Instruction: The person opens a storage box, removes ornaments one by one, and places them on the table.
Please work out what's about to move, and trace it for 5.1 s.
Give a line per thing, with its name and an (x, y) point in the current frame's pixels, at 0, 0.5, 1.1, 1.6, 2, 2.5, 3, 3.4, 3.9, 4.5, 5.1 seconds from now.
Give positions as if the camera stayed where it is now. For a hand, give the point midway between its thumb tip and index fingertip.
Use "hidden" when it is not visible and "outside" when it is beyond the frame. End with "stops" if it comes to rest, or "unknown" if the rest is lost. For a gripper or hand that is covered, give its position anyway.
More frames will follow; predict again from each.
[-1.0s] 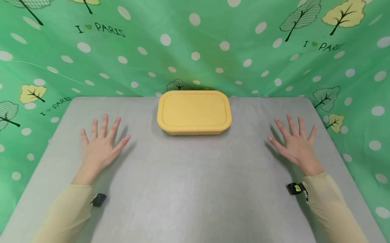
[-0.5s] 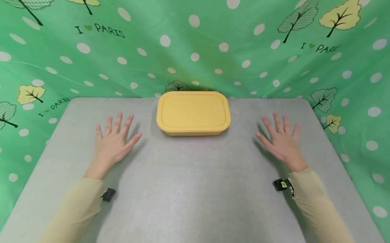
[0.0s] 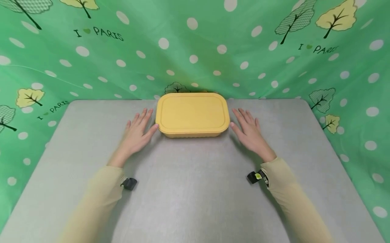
yellow box lid: (193, 113) (193, 113) (193, 111) (189, 109) (189, 110) (187, 122) (192, 135) (192, 148) (191, 156) (190, 161) (190, 162)
left hand: (151, 116) (156, 115) (156, 114) (152, 113) (149, 114) (146, 127) (149, 132) (151, 144) (148, 150) (151, 150) (149, 144)
right hand: (231, 115) (226, 115) (225, 115) (222, 113) (223, 115) (223, 122) (227, 133) (229, 145) (228, 151) stops

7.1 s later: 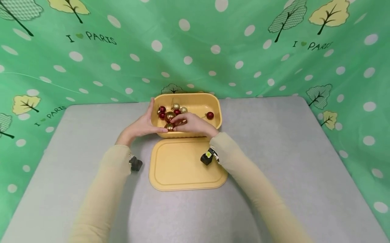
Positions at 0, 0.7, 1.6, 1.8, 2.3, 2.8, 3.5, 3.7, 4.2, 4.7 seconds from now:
large shiny gold ornament: (171, 127) (175, 123) (199, 115) (212, 111) (233, 113) (237, 117) (242, 120) (244, 120) (239, 119) (240, 119)
right hand: (169, 127) (171, 121) (199, 114) (212, 109) (233, 109) (237, 113) (240, 112) (242, 113) (237, 116) (238, 114)

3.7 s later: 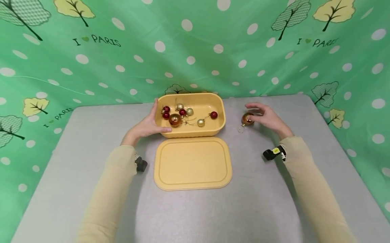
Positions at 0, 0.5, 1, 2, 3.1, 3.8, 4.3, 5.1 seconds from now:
small glittery gold ornament: (190, 111) (190, 111) (190, 111) (190, 111) (190, 111) (189, 121) (188, 117) (215, 112)
right hand: (246, 112) (240, 116) (242, 113) (208, 114) (187, 110) (184, 120) (185, 114) (213, 111)

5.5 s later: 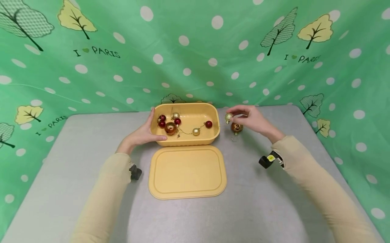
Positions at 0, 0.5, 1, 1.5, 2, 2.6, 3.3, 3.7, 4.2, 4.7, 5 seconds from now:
small glittery gold ornament: (229, 117) (245, 122) (248, 129) (246, 129) stops
right hand: (228, 115) (244, 120) (247, 127) (243, 128) (241, 129) (244, 119) (224, 123) (215, 124) (203, 126) (195, 126) (191, 127)

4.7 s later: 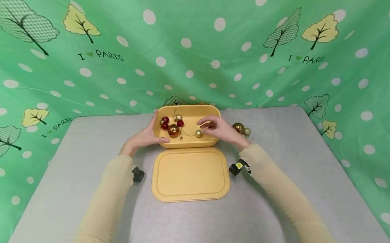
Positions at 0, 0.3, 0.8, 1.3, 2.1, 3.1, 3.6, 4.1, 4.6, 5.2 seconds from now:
small smooth gold ornament: (199, 134) (199, 134) (197, 134) (194, 134) (192, 125) (223, 116) (240, 121) (248, 125) (253, 129) (253, 130)
right hand: (198, 128) (194, 129) (192, 132) (189, 135) (188, 124) (220, 116) (238, 120) (246, 124) (251, 129) (251, 130)

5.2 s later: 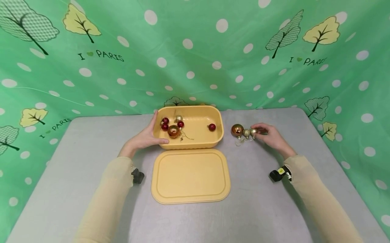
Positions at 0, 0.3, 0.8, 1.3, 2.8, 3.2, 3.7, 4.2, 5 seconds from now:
small red ornament: (212, 127) (212, 127) (212, 127) (212, 127) (212, 127) (212, 127) hidden hidden (201, 125)
right hand: (252, 132) (251, 132) (253, 131) (256, 127) (212, 122) (205, 119) (201, 117) (195, 118) (193, 126)

